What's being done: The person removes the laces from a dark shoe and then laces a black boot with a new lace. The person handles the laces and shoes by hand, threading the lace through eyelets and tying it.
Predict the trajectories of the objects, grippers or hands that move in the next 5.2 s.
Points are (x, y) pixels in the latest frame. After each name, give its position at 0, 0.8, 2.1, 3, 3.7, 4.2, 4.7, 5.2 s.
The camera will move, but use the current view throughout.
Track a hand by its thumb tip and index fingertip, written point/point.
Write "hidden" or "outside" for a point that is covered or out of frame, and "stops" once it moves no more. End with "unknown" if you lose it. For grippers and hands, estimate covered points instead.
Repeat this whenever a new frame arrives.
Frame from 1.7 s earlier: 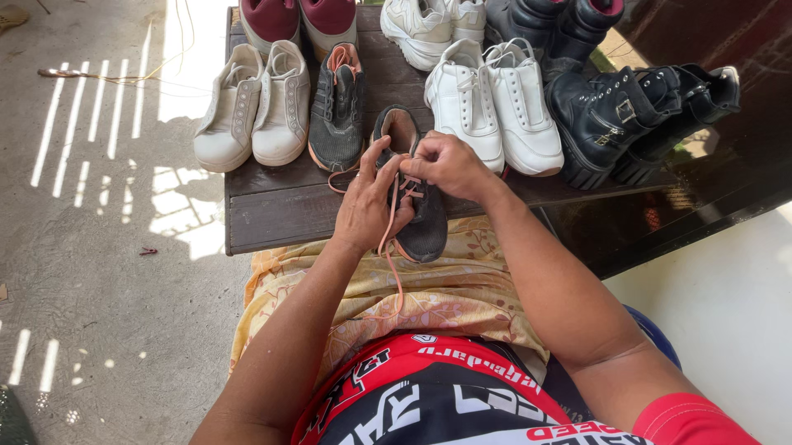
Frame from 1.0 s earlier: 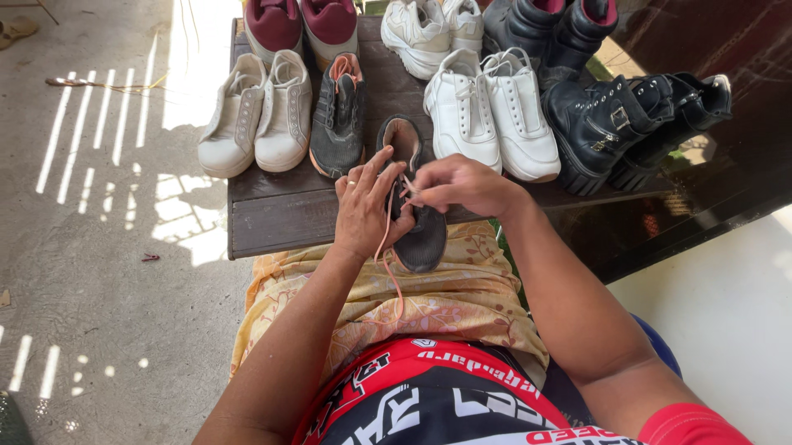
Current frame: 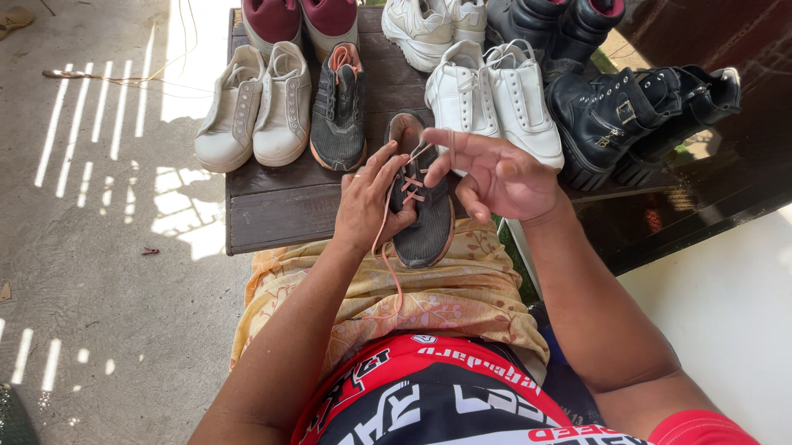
dark gray sneaker with orange trim: (416, 192) (418, 193) (432, 199) (426, 199) stops
salmon pink shoelace: (407, 185) (411, 178) (430, 224) (427, 212) (427, 204) (433, 233) (415, 204) (414, 217)
left hand: (407, 207)/(404, 156) (408, 204)/(399, 157) (437, 250)/(448, 174) (433, 187)/(429, 164) (413, 180)/(412, 159) (438, 227)/(431, 219) (437, 251)/(448, 231) (434, 216)/(429, 161)
right hand: (507, 169)/(432, 151) (467, 154)/(459, 140) (437, 169)/(438, 163) (438, 173)/(442, 152) (459, 140)/(464, 143) (427, 188)/(429, 156) (443, 183)/(439, 164) (427, 188)/(428, 177)

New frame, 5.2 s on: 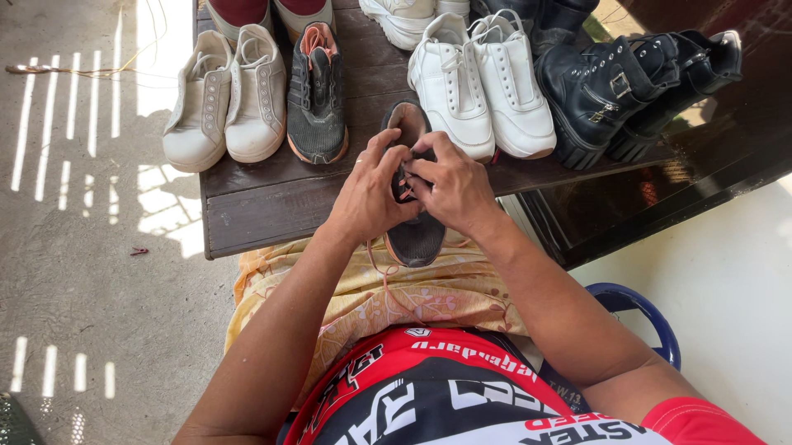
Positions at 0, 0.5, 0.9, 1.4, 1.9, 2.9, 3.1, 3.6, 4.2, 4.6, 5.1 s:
dark gray sneaker with orange trim: (411, 185) (395, 185) (353, 186) (401, 170) (377, 176) (383, 172) (384, 176) stops
salmon pink shoelace: (398, 210) (392, 189) (348, 196) (415, 164) (400, 154) (383, 175) (411, 177) (401, 173) (398, 178) (382, 178) (386, 174)
left hand: (419, 208)/(410, 151) (401, 199)/(388, 147) (352, 200)/(344, 153) (400, 186)/(399, 138) (385, 201)/(371, 143) (392, 200)/(377, 141) (384, 187)/(366, 140) (385, 174)/(380, 169) (378, 184)/(367, 154) (367, 166)/(365, 167) (382, 182)/(378, 153)
right hand: (411, 180)/(411, 167) (406, 198)/(417, 190) (344, 221)/(349, 200) (453, 213)/(413, 198) (508, 138)/(480, 101) (392, 173)/(407, 189) (441, 133)/(447, 154) (406, 177)/(388, 130) (391, 173)/(383, 148) (391, 168)/(391, 148) (388, 174)/(389, 145)

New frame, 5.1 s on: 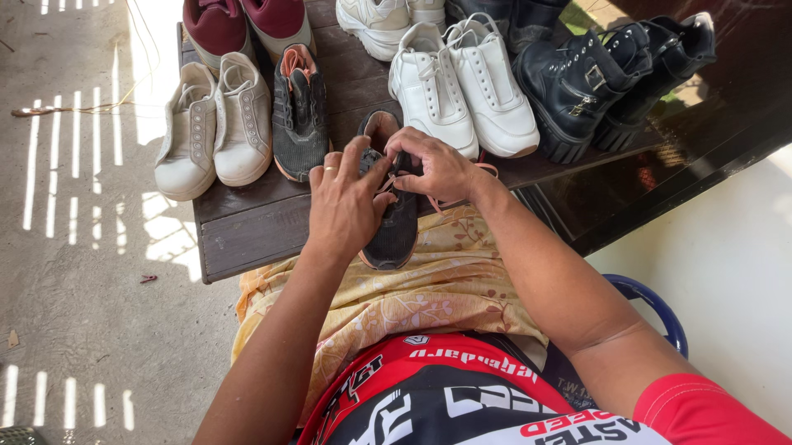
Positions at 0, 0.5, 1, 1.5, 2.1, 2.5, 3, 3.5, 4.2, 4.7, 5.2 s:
dark gray sneaker with orange trim: (387, 192) (389, 193) (382, 201) (372, 194) (367, 201) (365, 193) (375, 190) (374, 193) (374, 198) (375, 198) (373, 192)
salmon pink shoelace: (391, 187) (425, 199) (387, 193) (447, 179) (360, 209) (369, 211) (384, 212) (378, 202) (391, 232) (383, 226) (366, 220)
left hand: (388, 195)/(382, 167) (403, 198)/(396, 200) (397, 210)/(383, 177) (373, 184)/(375, 163) (380, 182)/(376, 180) (415, 204)/(403, 195) (377, 190)/(379, 158) (363, 162)/(356, 168) (381, 205)/(373, 166) (386, 215)/(372, 163) (375, 209)/(377, 169)
right hand: (393, 186)/(391, 158) (387, 183)/(387, 158) (393, 171)/(389, 165) (370, 221)/(384, 215) (372, 207)/(368, 165) (374, 197)/(366, 166) (385, 180)/(383, 158) (382, 182)/(393, 156) (370, 191)/(364, 176) (377, 188)/(378, 183) (346, 207)/(347, 198)

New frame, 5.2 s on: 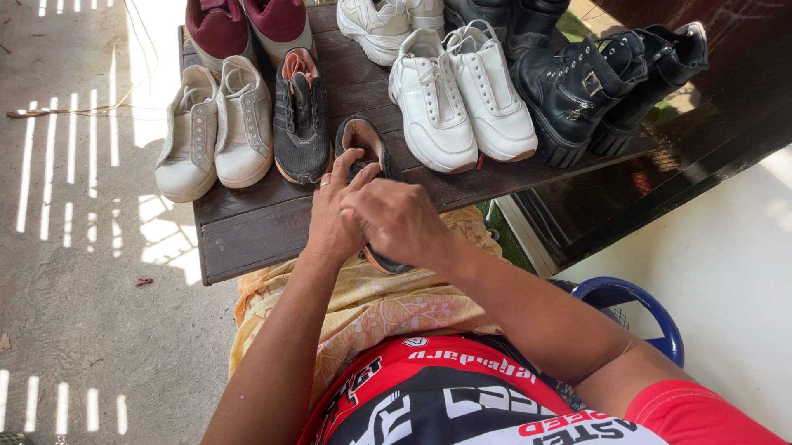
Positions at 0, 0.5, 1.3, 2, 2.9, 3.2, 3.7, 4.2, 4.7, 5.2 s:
salmon pink shoelace: (368, 222) (353, 235) (368, 244) (362, 242) (380, 199) (370, 190) (379, 196) (377, 213) (368, 212) (358, 240)
left hand: (376, 213)/(378, 173) (366, 250)/(375, 162) (385, 231)/(372, 160) (375, 213)/(371, 169) (373, 196)/(373, 189) (368, 188)/(369, 191) (384, 216)/(375, 178) (389, 212)/(378, 177) stops
right hand: (348, 210)/(349, 201) (382, 208)/(373, 186) (386, 212)/(391, 206) (388, 206)/(377, 198) (386, 213)/(381, 178) (388, 204)/(384, 169) (377, 195)/(381, 189) (406, 196)/(382, 189) (382, 206)/(370, 203) (388, 210)/(360, 197)

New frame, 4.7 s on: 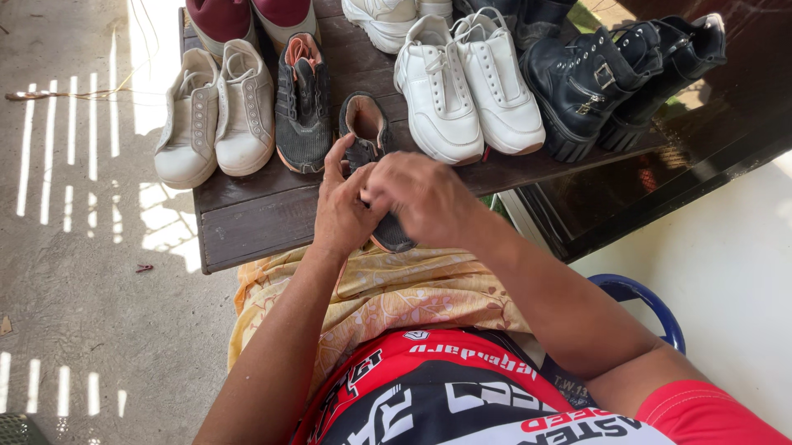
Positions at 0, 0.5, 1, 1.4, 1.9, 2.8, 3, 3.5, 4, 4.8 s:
salmon pink shoelace: (372, 200) (361, 229) (371, 227) (378, 222) (375, 223) (379, 215) (378, 224) (342, 237) (347, 235) (370, 219)
left hand: (385, 199)/(382, 169) (389, 198)/(382, 168) (381, 195)/(380, 165) (384, 195)/(383, 167) (385, 193)/(380, 168) (383, 200)/(383, 168) (389, 204)/(386, 171) (393, 185)/(369, 148) (381, 174)/(381, 168) (372, 185)/(377, 152)
right hand: (387, 195)/(375, 192) (393, 200)/(364, 186) (391, 198)/(377, 196) (389, 190)/(379, 187) (390, 189)/(381, 185) (366, 260)/(363, 258) (388, 181)/(381, 175) (338, 233)/(333, 229) (349, 233)/(339, 222) (386, 171)/(376, 141)

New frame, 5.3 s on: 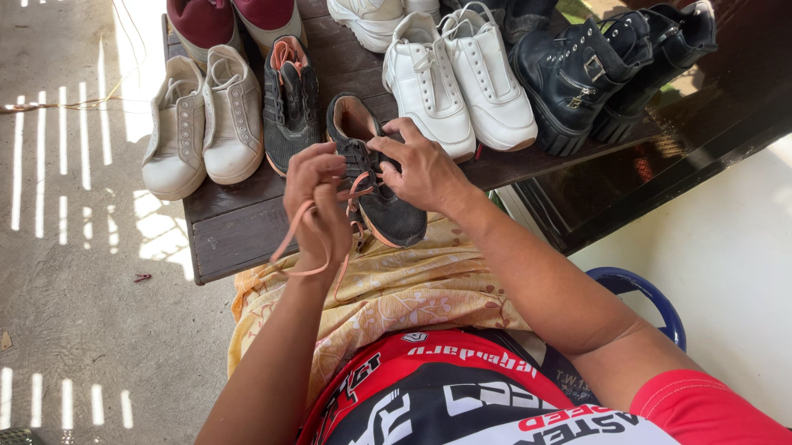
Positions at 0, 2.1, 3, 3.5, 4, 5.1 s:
dark gray sneaker with orange trim: (377, 172) (378, 171) (381, 168) (398, 176) (411, 192) (382, 197)
salmon pink shoelace: (324, 220) hidden (440, 186) (433, 180) (456, 199) (418, 225)
left hand: (331, 175)/(348, 162) (390, 217)/(375, 147) (387, 209)/(372, 140) (411, 182)/(380, 142) (425, 223)/(405, 153) (376, 191)/(373, 142)

